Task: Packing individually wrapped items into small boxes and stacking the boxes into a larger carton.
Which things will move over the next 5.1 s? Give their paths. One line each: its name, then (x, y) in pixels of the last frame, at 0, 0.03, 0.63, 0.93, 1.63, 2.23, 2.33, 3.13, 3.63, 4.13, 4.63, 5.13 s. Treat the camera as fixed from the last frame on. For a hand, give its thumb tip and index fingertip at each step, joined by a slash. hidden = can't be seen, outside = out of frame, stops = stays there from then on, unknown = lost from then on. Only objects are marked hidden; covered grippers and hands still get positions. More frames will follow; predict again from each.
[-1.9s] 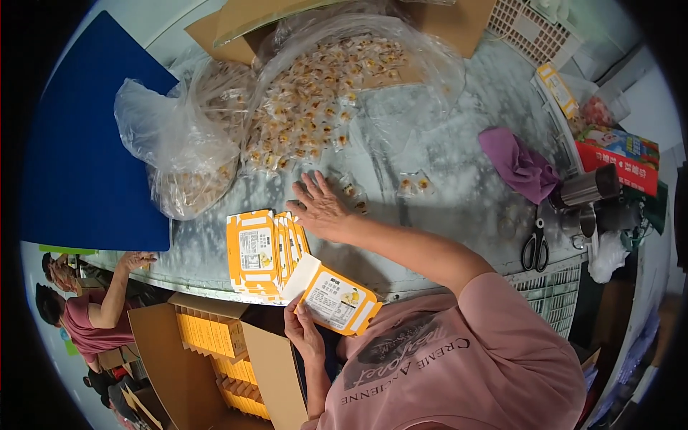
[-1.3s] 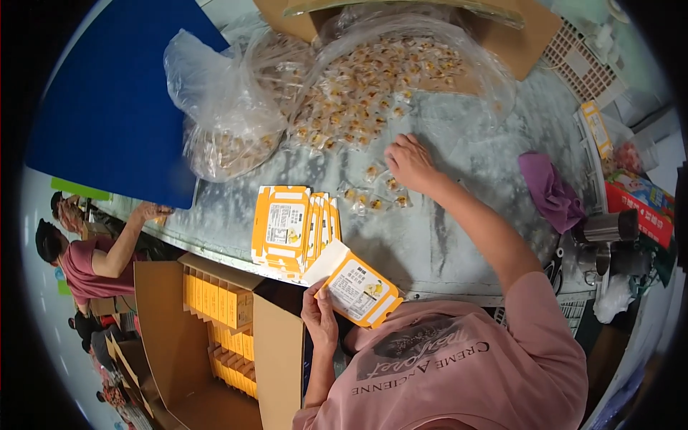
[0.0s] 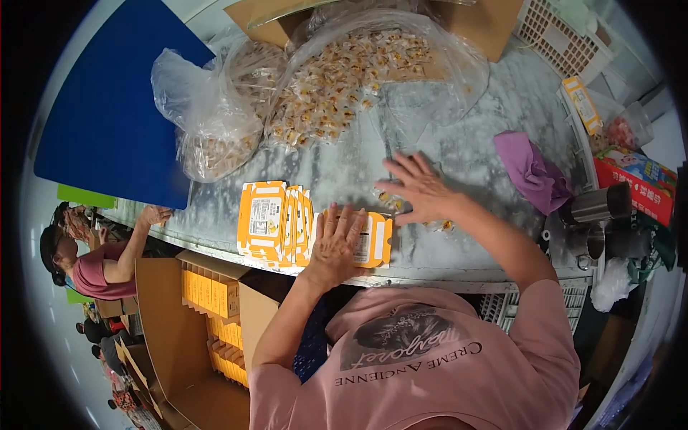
small yellow and white box: (357, 239) (358, 238) (366, 216) (372, 221) (370, 214) (370, 213) (370, 213) (390, 248) (387, 267) (394, 261) (281, 282) (225, 300)
bunch of clear-wrapped yellow candies: (409, 201) (409, 201) (426, 217) (421, 209) (419, 194) hidden hidden hidden hidden hidden hidden hidden
left hand: (367, 268)/(360, 211) (368, 268)/(363, 209) (383, 250)/(368, 186) (387, 254)/(376, 191) (389, 244)/(366, 187) (387, 243)/(367, 186) (388, 242)/(367, 185) (379, 248)/(354, 218) (364, 255)/(367, 261) (386, 268)/(350, 237) (279, 287)/(269, 266) (240, 306)/(228, 301)
right hand: (402, 217)/(387, 177) (398, 220)/(380, 184) (434, 253)/(427, 198) (421, 241)/(417, 208) (424, 188)/(418, 170) (426, 224)/(428, 202) (406, 207)/(403, 193) (420, 223)/(414, 193) (413, 242)/(407, 236) (420, 244)/(421, 218) (355, 310)/(349, 246) (361, 261)/(350, 243)

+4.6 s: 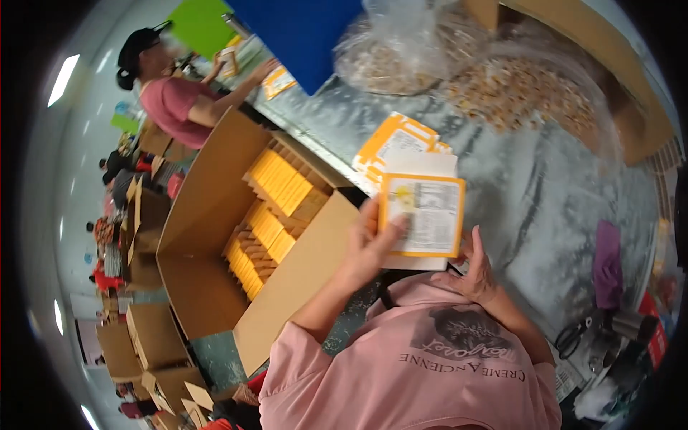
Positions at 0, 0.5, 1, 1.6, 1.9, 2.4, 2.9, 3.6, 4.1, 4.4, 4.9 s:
small yellow and white box: (420, 215) (297, 201) (304, 205) hidden hidden hidden hidden hidden hidden hidden hidden
small yellow and white box: (398, 145) (398, 145) (398, 145) (405, 144) (457, 214) (470, 281) (459, 262) (479, 265) (476, 263) (471, 265) (464, 225)
left hand: (401, 219)/(395, 195) (304, 216)/(295, 204) (348, 159)/(339, 147) (383, 122)/(381, 121) (443, 184)/(441, 184) (480, 247)/(472, 242) (454, 249)/(446, 238) (468, 239)/(467, 242) (465, 224)/(462, 222) (468, 245)/(465, 238) (429, 244)/(419, 211)
right hand: (434, 283)/(473, 224) (457, 245)/(459, 223) (400, 208)/(400, 177) (402, 201)/(404, 174) (480, 199)/(478, 202) (489, 270)/(483, 269) (496, 238)/(493, 223) (512, 250)/(500, 248) (493, 254)/(501, 233) (493, 252)/(495, 239) (486, 120)/(493, 99)

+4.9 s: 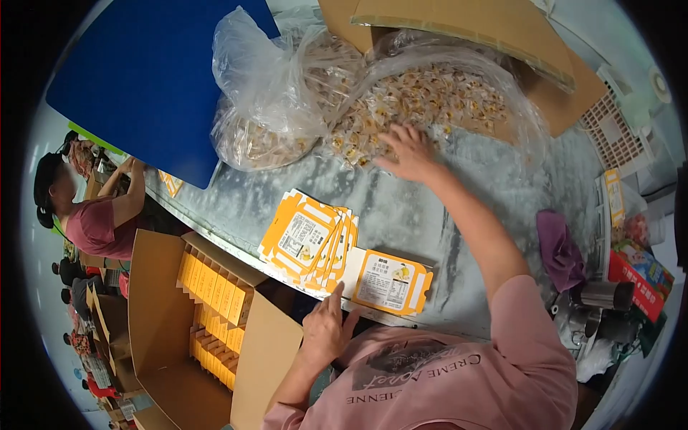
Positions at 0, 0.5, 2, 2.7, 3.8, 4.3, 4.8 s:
small yellow and white box: (387, 282) (397, 287) (386, 304) (387, 301) (387, 302) (388, 299) (409, 284)
bunch of clear-wrapped yellow candies: (400, 150) (444, 235) (444, 247) (457, 243) (446, 255) (459, 277) (469, 275)
left hand: (358, 313)/(338, 285) (394, 312)/(407, 261) (391, 330)/(383, 282) (390, 328)/(383, 280) (387, 328)/(382, 281) (389, 327)/(383, 280) (411, 311)/(411, 260)
right hand: (382, 157)/(385, 130) (443, 264)/(443, 231) (423, 213)/(430, 187) (421, 219)/(428, 208) (443, 245)/(438, 231) (442, 241)/(437, 220) (452, 301)/(460, 256)

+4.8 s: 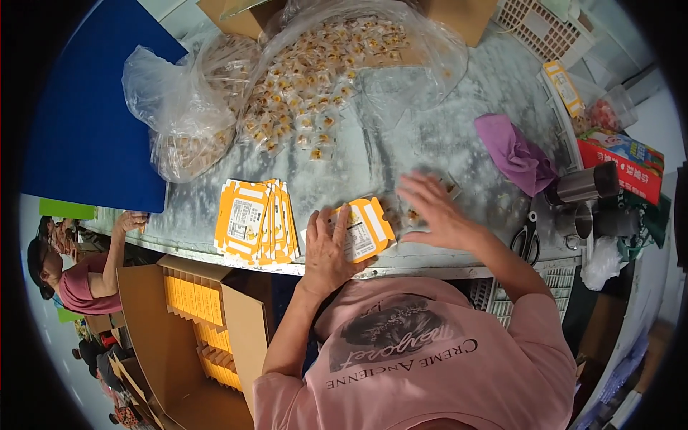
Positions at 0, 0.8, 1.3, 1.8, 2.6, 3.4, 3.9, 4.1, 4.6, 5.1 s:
small yellow and white box: (356, 232) (357, 225) (356, 208) (378, 253) (386, 257) (203, 331) (213, 305) (221, 299) (227, 311) hidden
bunch of clear-wrapped yellow candies: (419, 206) (396, 214) hidden hidden hidden hidden hidden hidden hidden hidden
left hand: (370, 260)/(347, 207) (366, 253)/(351, 198) (380, 233)/(314, 202) (354, 246)/(354, 240) (369, 252)/(367, 245) (207, 335)/(191, 329) (228, 304)/(217, 301) (230, 307)/(225, 301) (235, 230)/(219, 222) (235, 208)/(228, 211)
right hand: (411, 239)/(401, 189) (406, 223)/(398, 196) (381, 238)/(400, 189) (403, 228)/(393, 216) (404, 249)/(395, 229) (363, 222)/(357, 208) (366, 223)/(359, 210) (365, 227)/(358, 216) (281, 256)/(264, 229) (278, 255)/(264, 228)

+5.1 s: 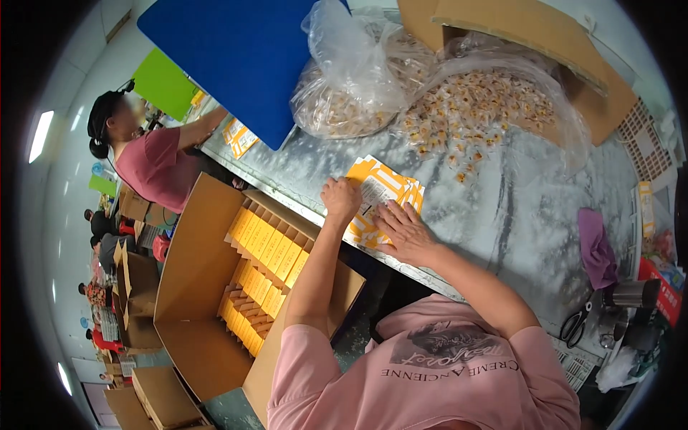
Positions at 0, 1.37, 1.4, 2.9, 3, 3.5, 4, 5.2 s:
small yellow and white box: (374, 196) (414, 232) (421, 240) (454, 309) (440, 291) (453, 281) (456, 286) (403, 217)
left hand: (354, 186)/(344, 185) (384, 196)/(383, 198) (396, 206)/(394, 208) (439, 315)/(434, 280) (425, 287)/(420, 274) (434, 273)/(422, 248) (425, 259)/(428, 265) (398, 259)/(415, 205)
right hand: (379, 246)/(378, 217) (435, 212)/(439, 209) (441, 216)/(442, 220) (449, 279)/(448, 270) (451, 270)/(445, 261) (475, 265)/(473, 247) (473, 270)/(470, 259) (478, 233)/(469, 210)

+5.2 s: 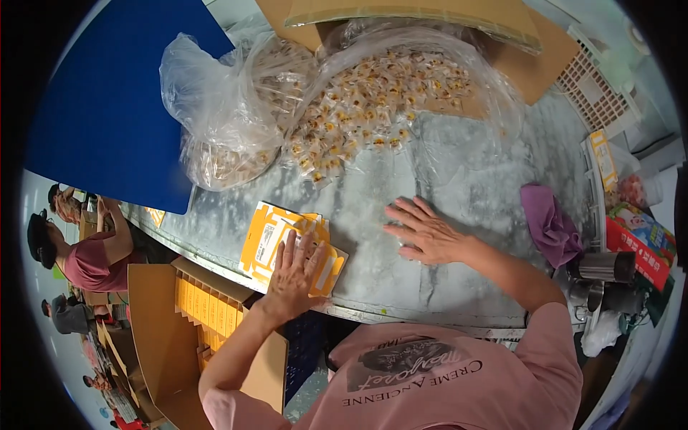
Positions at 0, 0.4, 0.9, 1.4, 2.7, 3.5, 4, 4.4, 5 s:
small yellow and white box: (312, 264) (310, 271) (310, 264) (321, 262) (377, 258) (376, 255) (410, 260) (404, 312) (401, 323)
left hand: (325, 301)/(322, 244) (314, 310)/(323, 250) (315, 296)/(317, 236) (322, 289)/(326, 229) (396, 288)/(379, 227) (400, 275)/(366, 227) (422, 285)/(368, 248) (383, 302)/(386, 294) (385, 316)/(379, 307)
right hand: (403, 250)/(387, 227) (383, 158)/(378, 138) (404, 180)/(387, 170) (472, 200)/(467, 171) (424, 252)/(416, 233) (418, 244)/(411, 219) (431, 271)/(449, 234) (429, 293)/(416, 284) (416, 319)/(414, 305)

